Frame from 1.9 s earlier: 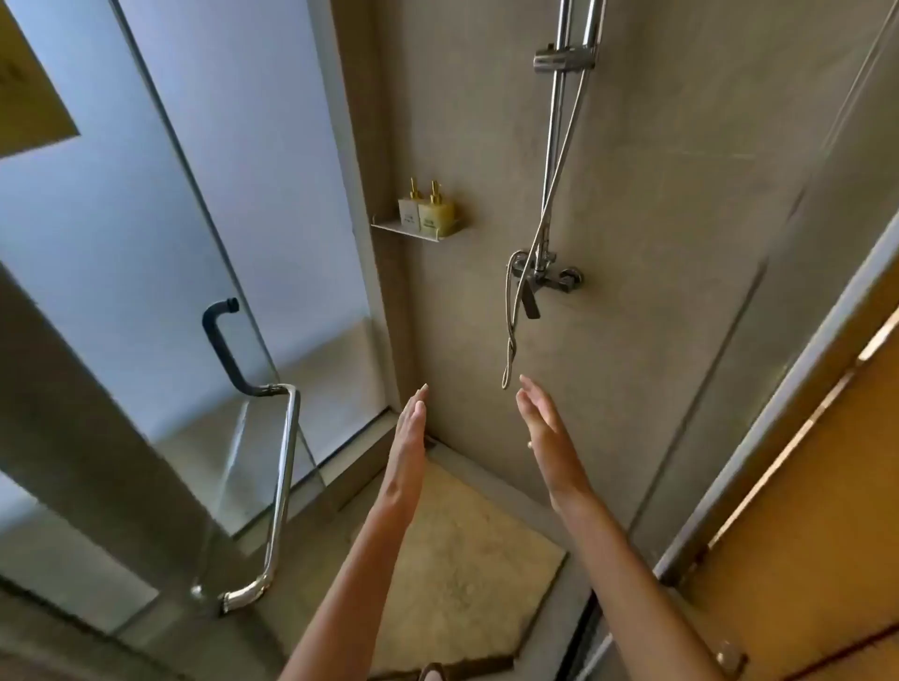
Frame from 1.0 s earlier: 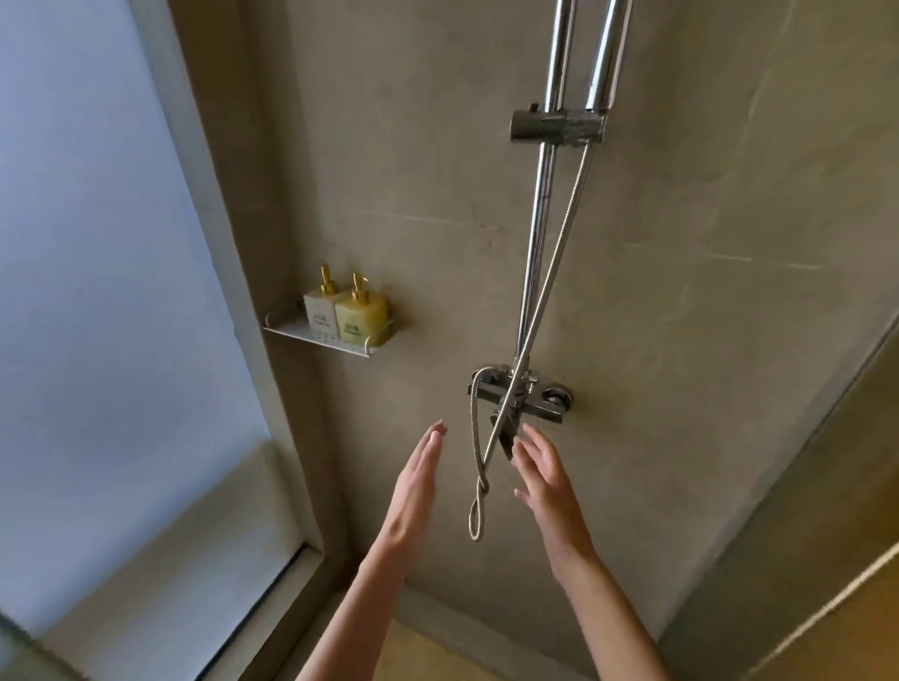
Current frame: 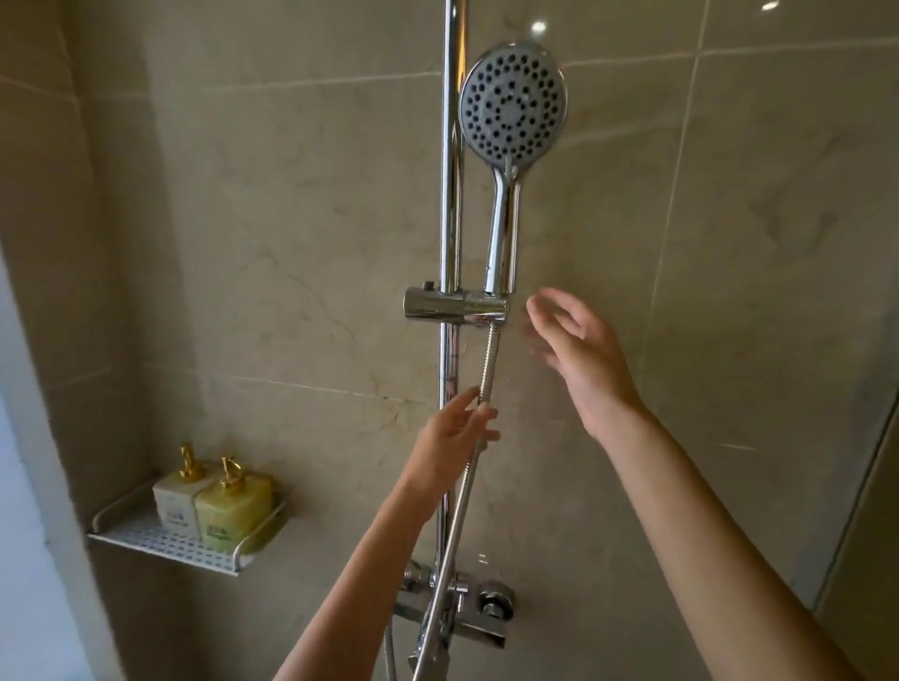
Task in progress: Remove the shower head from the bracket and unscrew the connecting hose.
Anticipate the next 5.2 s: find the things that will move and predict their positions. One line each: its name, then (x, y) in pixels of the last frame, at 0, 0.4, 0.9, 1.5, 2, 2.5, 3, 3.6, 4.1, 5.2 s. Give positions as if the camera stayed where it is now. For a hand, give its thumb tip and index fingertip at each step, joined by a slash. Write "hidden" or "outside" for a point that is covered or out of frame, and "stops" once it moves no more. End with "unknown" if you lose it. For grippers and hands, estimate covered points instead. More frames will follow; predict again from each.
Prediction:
chrome handheld shower head: (510, 157) (508, 157) (543, 112) (579, 273) (552, 448) (487, 539) (420, 568) (392, 544) (402, 540) (389, 519)
flexible metal shower hose: (465, 491) (476, 493) (497, 485) (512, 649) outside outside outside outside outside outside
left hand: (486, 411)/(477, 390) (486, 406)/(497, 393) (509, 374)/(517, 370) (548, 525)/(561, 517) outside (433, 611)/(462, 612) (448, 608)/(454, 620) (416, 587)/(425, 589) (419, 581)/(422, 585) (409, 562)/(414, 558)
right hand: (526, 304)/(536, 292) (489, 244)/(495, 268) (523, 206)/(517, 216) (558, 358)/(551, 358) (526, 519)/(511, 510) (476, 611)/(464, 609) (422, 658)/(417, 635) outside outside outside/(416, 673)

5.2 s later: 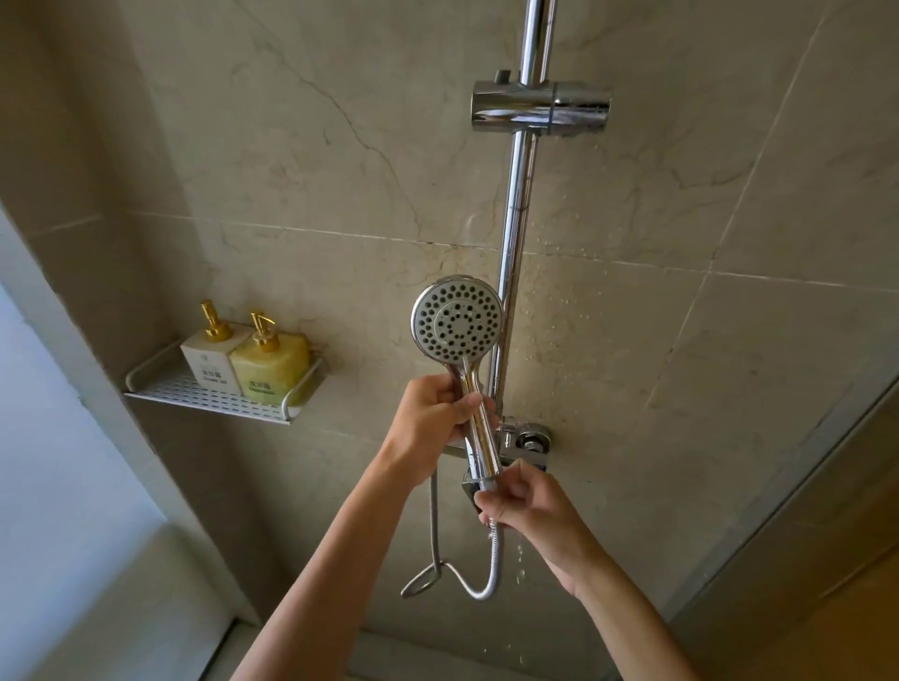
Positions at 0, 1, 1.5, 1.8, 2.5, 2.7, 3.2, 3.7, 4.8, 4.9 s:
flexible metal shower hose: (480, 595) (462, 572) (461, 573) (463, 588) (479, 670) (474, 667) (481, 663) (478, 659) (490, 649) (494, 648)
left hand: (476, 402)/(481, 398) (475, 394)/(478, 390) (475, 395)/(480, 390) (476, 393)/(482, 388) (481, 393)/(489, 389) (480, 395)/(488, 392) (481, 393)/(490, 388) (473, 392)/(482, 392) (474, 380)/(485, 383) (471, 381)/(482, 382)
right hand: (475, 499)/(486, 492) (477, 483)/(473, 476) (481, 473)/(466, 477) (466, 484)/(487, 479) (477, 475)/(471, 481) (481, 479)/(463, 478) (470, 476)/(483, 477) (476, 478)/(470, 482) (499, 486)/(513, 484) (504, 489)/(517, 484)

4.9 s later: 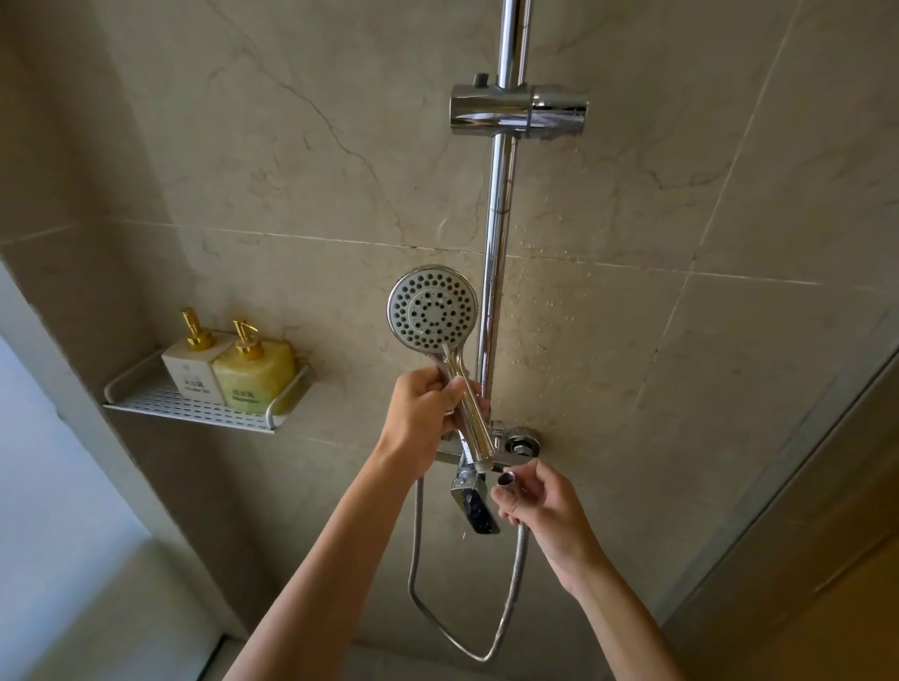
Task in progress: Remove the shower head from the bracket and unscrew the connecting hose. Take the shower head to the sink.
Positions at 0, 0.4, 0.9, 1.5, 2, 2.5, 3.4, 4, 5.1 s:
chrome handheld shower head: (444, 352) (450, 355) (462, 347) (474, 325) (476, 315) (478, 312) (475, 313) (473, 323) (509, 346)
flexible metal shower hose: (483, 659) (498, 655) (510, 630) (547, 549) (557, 453) (554, 376) (549, 367) (554, 372) (546, 457)
left hand: (457, 385)/(467, 386) (460, 389)/(472, 391) (469, 382)/(476, 385) (479, 359)/(489, 356) (482, 349)/(491, 344) (481, 345)/(491, 343) (482, 345)/(491, 344) (480, 356)/(487, 355) (514, 380)/(523, 378)
right hand: (491, 494)/(505, 489) (498, 501)/(499, 468) (527, 476)/(515, 443) (573, 380)/(573, 335) (600, 250)/(609, 218) (608, 96)/(611, 56) (564, 70)/(566, 51) (592, 60)/(566, 81) (505, 358)/(499, 356)

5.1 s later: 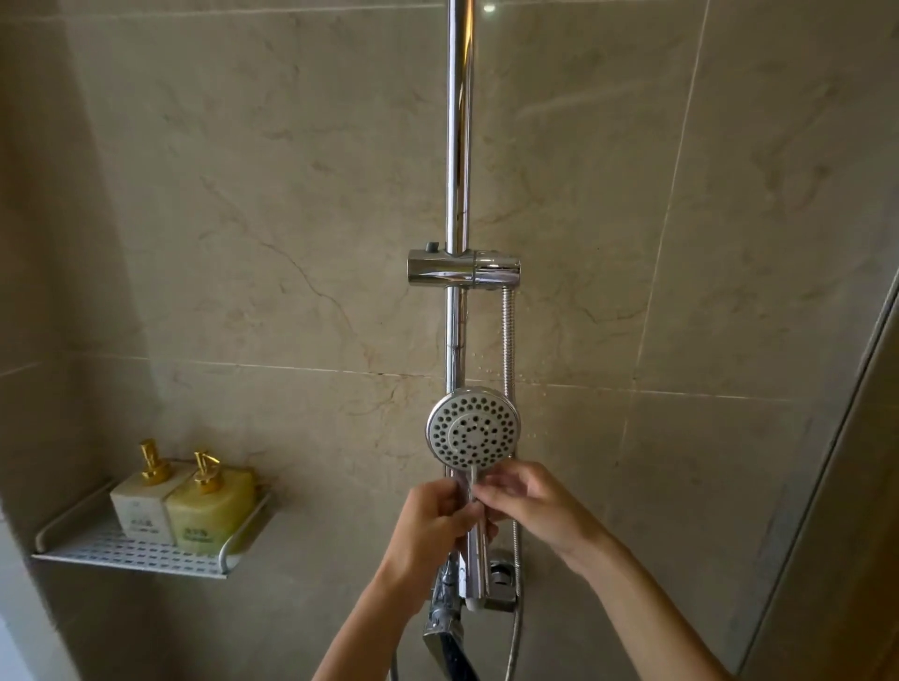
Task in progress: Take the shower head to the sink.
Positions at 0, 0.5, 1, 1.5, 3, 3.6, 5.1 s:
chrome handheld shower head: (472, 473) (475, 463) (478, 458) (506, 486) outside outside hidden
left hand: (479, 508)/(488, 505) (484, 504)/(487, 507) (483, 543)/(470, 561) (504, 580)/(511, 589) outside outside unknown
right hand: (468, 487)/(463, 484) (471, 470)/(462, 460) (459, 508)/(463, 468) (483, 533)/(482, 506) outside/(895, 586) outside unknown

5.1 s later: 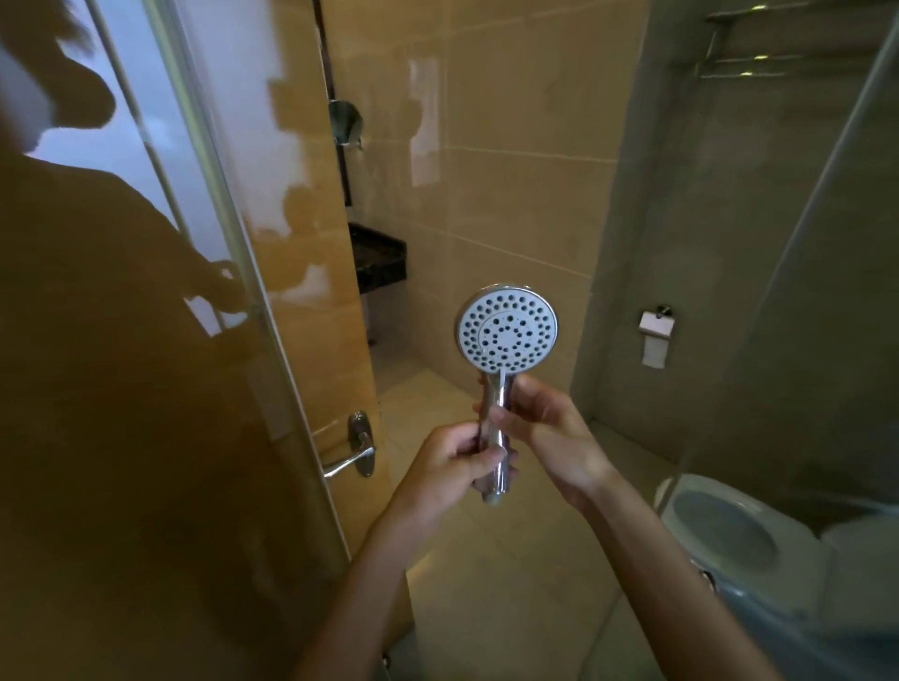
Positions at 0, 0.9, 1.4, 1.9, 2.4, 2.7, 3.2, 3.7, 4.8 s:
chrome handheld shower head: (501, 376) (562, 336) (552, 313) (526, 262) (514, 241) (511, 235) (496, 222) (427, 212) (320, 200)
left hand: (502, 452)/(507, 446) (576, 394)/(573, 398) (564, 359)/(561, 366) (530, 297)/(528, 304) (517, 275)/(517, 279) (516, 265)/(516, 268) (504, 248)/(505, 248) (437, 234)/(438, 235) (330, 216)/(331, 215)
right hand: (493, 414)/(488, 403) (559, 363)/(552, 351) (550, 335)/(543, 329) (522, 278)/(515, 272) (509, 256)/(503, 243) (508, 249)/(503, 240) (495, 234)/(490, 227) (428, 222)/(423, 216) (321, 208)/(317, 203)

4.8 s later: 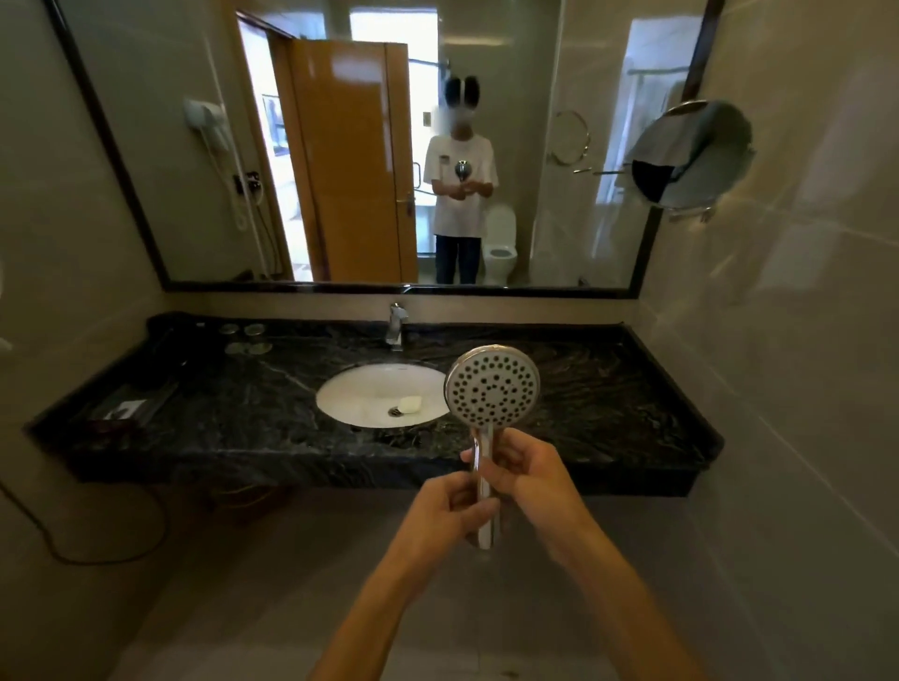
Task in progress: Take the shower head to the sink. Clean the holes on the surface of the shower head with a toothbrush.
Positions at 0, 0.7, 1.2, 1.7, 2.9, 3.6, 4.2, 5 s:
chrome handheld shower head: (489, 428) (391, 322) (377, 325) (390, 354) (389, 400) (379, 402) stops
white toothbrush: (487, 401) (487, 401) (487, 401) (487, 401) (481, 400) (396, 384) (390, 390) (382, 397)
left hand: (495, 500)/(504, 488) (400, 360)/(404, 354) (383, 353)/(387, 347) (396, 373)/(397, 373) (391, 417)/(392, 417) (384, 419)/(384, 417) stops
right hand: (477, 461)/(473, 440) (387, 336)/(381, 325) (372, 338)/(369, 329) (403, 350)/(406, 348) (477, 396)/(479, 401) (398, 384)/(398, 388) (386, 385)/(393, 398) (381, 394)/(392, 402)

